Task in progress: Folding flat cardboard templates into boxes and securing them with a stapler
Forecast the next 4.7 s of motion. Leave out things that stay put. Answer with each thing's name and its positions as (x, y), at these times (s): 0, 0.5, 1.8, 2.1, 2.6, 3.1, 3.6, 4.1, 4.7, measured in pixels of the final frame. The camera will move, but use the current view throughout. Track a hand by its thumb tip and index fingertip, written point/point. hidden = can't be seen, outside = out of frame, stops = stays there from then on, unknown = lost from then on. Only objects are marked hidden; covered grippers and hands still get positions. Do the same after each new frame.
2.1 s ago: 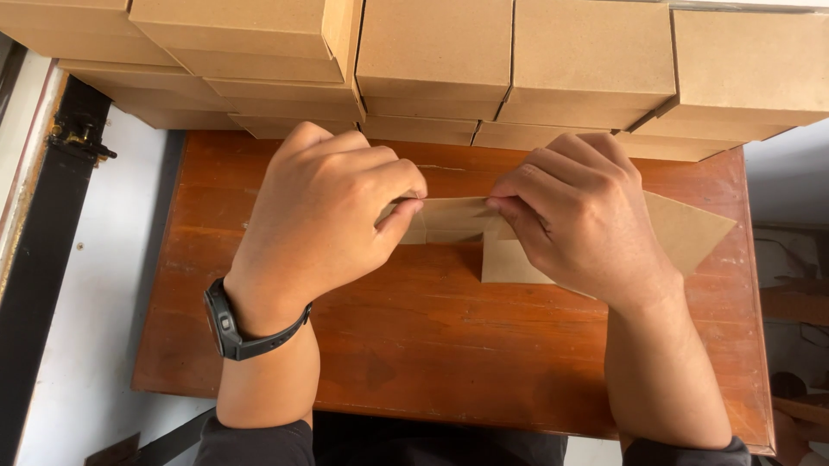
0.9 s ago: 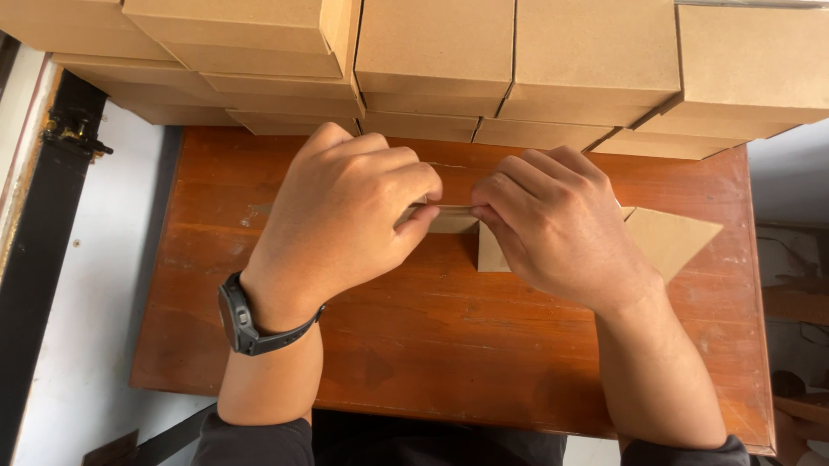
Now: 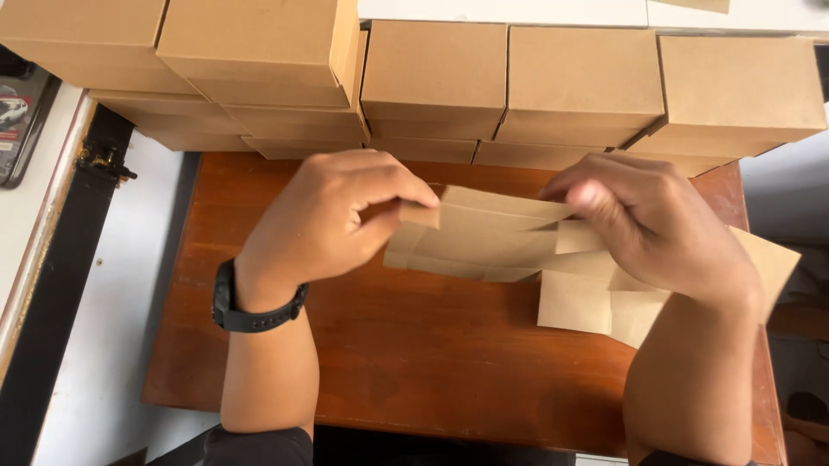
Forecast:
brown cardboard box template: (570, 259) (541, 276) (553, 267) (540, 250) (549, 258) (546, 254) (548, 254) stops
left hand: (402, 201)/(426, 210) (417, 199)/(414, 208) (451, 208)/(452, 213) (460, 227)/(455, 237) (474, 225)/(455, 232) (463, 208)/(447, 221) (417, 189)/(418, 199) (441, 201)/(440, 223) (454, 219)/(480, 249)
right hand: (570, 199)/(555, 195) (531, 258)/(514, 226) (535, 210)/(531, 222) (507, 225)/(514, 237) (506, 220)/(507, 239) (521, 213)/(521, 231) (536, 207)/(534, 222) (516, 218)/(524, 227) (512, 229)/(527, 226)

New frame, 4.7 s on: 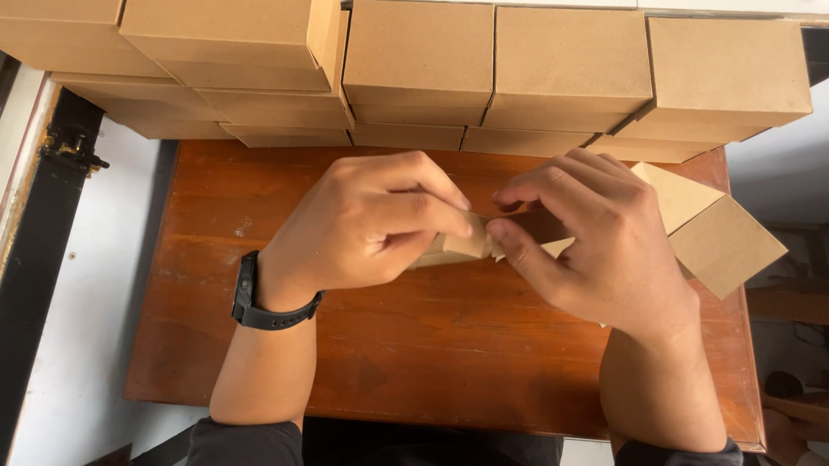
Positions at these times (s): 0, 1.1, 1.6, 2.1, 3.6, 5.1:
brown cardboard box template: (538, 236) (523, 237) (526, 234) (530, 239) (394, 196) (261, 207)
left hand: (437, 204)/(464, 234) (448, 209)/(447, 215) (453, 202)/(448, 208) (456, 201)/(443, 212) (314, 147)/(315, 162) (414, 181)/(419, 201)
right hand: (496, 214)/(511, 210) (503, 208)/(505, 220) (501, 202)/(504, 212) (480, 223)/(504, 193) (575, 147)/(597, 60) (486, 195)/(478, 197)

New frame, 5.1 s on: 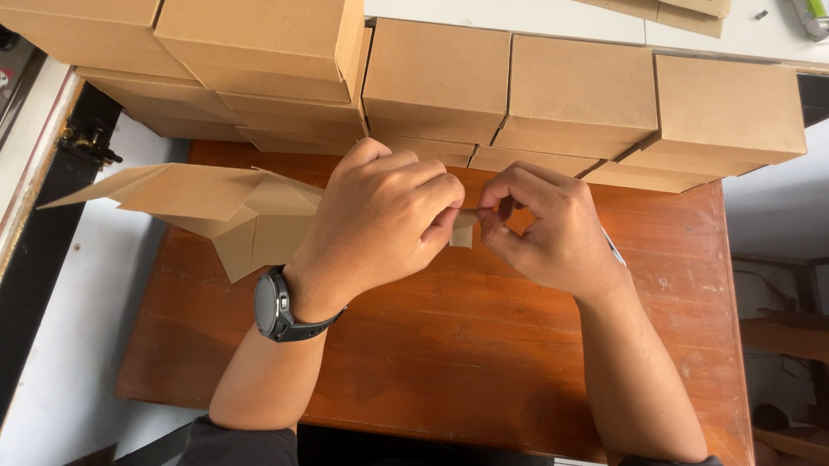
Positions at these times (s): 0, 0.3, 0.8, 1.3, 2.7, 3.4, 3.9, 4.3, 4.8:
brown cardboard box template: (278, 214) (276, 217) (268, 217) (274, 216) (304, 198) (310, 210) (301, 210) (289, 221) (297, 225)
left hand: (429, 197)/(433, 217) (437, 196)/(432, 218) (444, 196)/(434, 210) (447, 197)/(429, 212) (415, 198)/(413, 218) (428, 210)/(419, 220) (420, 201)/(417, 222) (423, 198)/(418, 219) (444, 194)/(430, 221)
right hand: (497, 215)/(490, 216) (491, 218)/(490, 217) (471, 206)/(480, 215) (469, 205)/(482, 218) (483, 209)/(490, 211) (468, 207)/(465, 223) (477, 212)/(480, 217) (478, 206)/(485, 223) (466, 207)/(489, 230)

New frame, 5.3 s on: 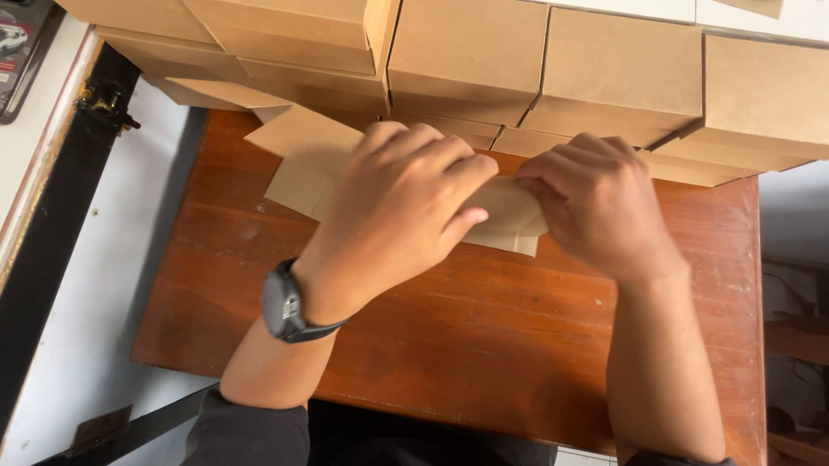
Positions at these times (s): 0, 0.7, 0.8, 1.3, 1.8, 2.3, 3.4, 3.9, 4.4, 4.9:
brown cardboard box template: (337, 175) (451, 222) (459, 224) (507, 229) (507, 217) (503, 207) (538, 207) (547, 200) (515, 216) (548, 208)
left hand: (474, 208)/(477, 170) (432, 182)/(444, 187) (435, 184)/(447, 183) (497, 224)/(490, 192) (490, 184)/(482, 197) (488, 171)/(480, 190) (512, 234)/(554, 203) (394, 167)/(401, 175) (386, 89)/(373, 85) (476, 190)/(492, 153)
right hand: (528, 173)/(527, 187) (498, 213)/(512, 218) (501, 208)/(516, 219) (528, 213)/(528, 218) (555, 180)/(545, 215) (545, 177)/(544, 206) (585, 184)/(587, 195) (560, 188)/(594, 124) (600, 206)/(571, 200) (600, 180)/(591, 198)

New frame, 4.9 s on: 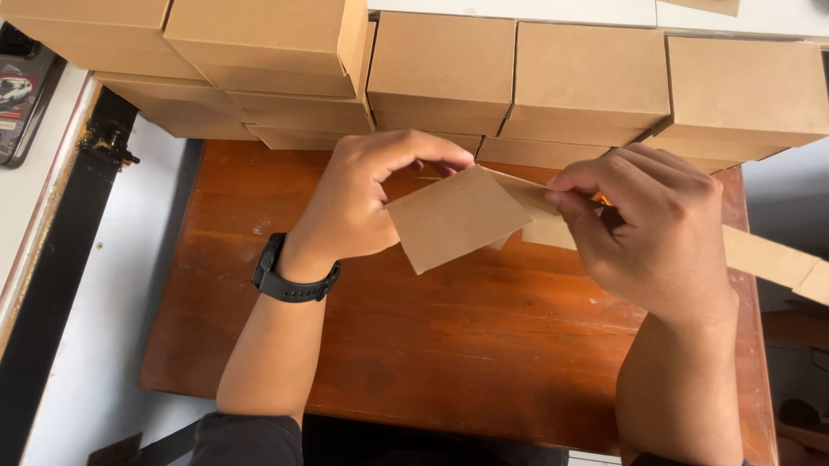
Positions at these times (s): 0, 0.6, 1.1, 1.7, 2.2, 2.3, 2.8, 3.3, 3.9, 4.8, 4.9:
brown cardboard box template: (525, 210) (525, 238) (530, 242) (523, 241) (519, 229) (517, 224) (500, 213) (517, 262) (531, 242) (544, 251) (541, 250)
left hand: (454, 198)/(465, 162) (466, 211)/(482, 194) (484, 219)/(487, 200) (479, 214)/(468, 200) (448, 191)/(445, 181) (446, 186)/(440, 177) (431, 169)/(408, 161) (401, 183)/(443, 221) (466, 209)/(455, 224) (441, 184)/(436, 195) (443, 189)/(440, 200)
right hand: (572, 180)/(564, 198) (544, 199)/(542, 211) (522, 222)/(518, 226) (526, 197)/(519, 221) (517, 191)/(519, 200) (520, 188)/(521, 189) (530, 180)/(525, 185) (535, 235)/(541, 207) (511, 213)/(515, 222) (521, 189)/(521, 209) (511, 191)/(514, 209)

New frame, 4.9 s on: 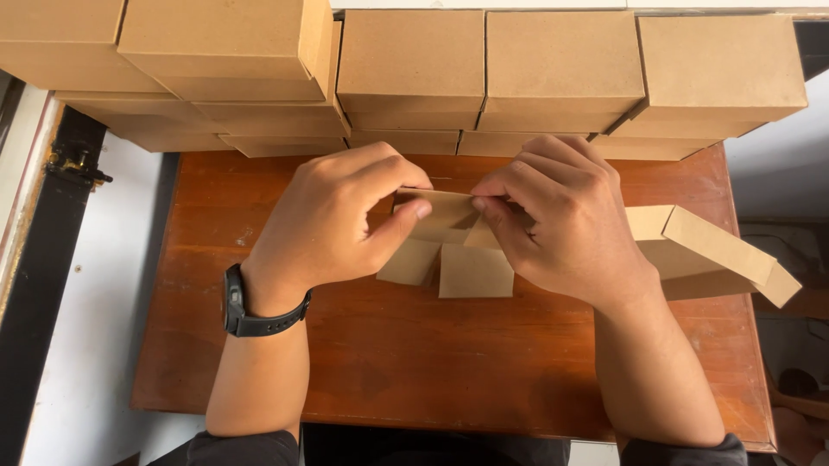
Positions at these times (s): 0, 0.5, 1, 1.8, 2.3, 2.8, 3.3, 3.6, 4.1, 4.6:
brown cardboard box template: (518, 246) (431, 272) (418, 279) (423, 265) (457, 286) (467, 286) (466, 281) (473, 280) stops
left hand: (415, 191)/(413, 202) (323, 183)/(346, 177) (330, 214)/(324, 224) (334, 278)/(312, 232) (398, 340)/(394, 289) (386, 256)/(392, 233) (385, 300)/(379, 240) (389, 306)/(367, 254) (386, 236)/(350, 217) (381, 336)/(349, 299)
right hand: (485, 188)/(489, 206) (473, 234)/(459, 186) (436, 224)/(435, 220) (428, 347)/(431, 248) (432, 364)/(428, 266) (423, 338)/(416, 282) stops

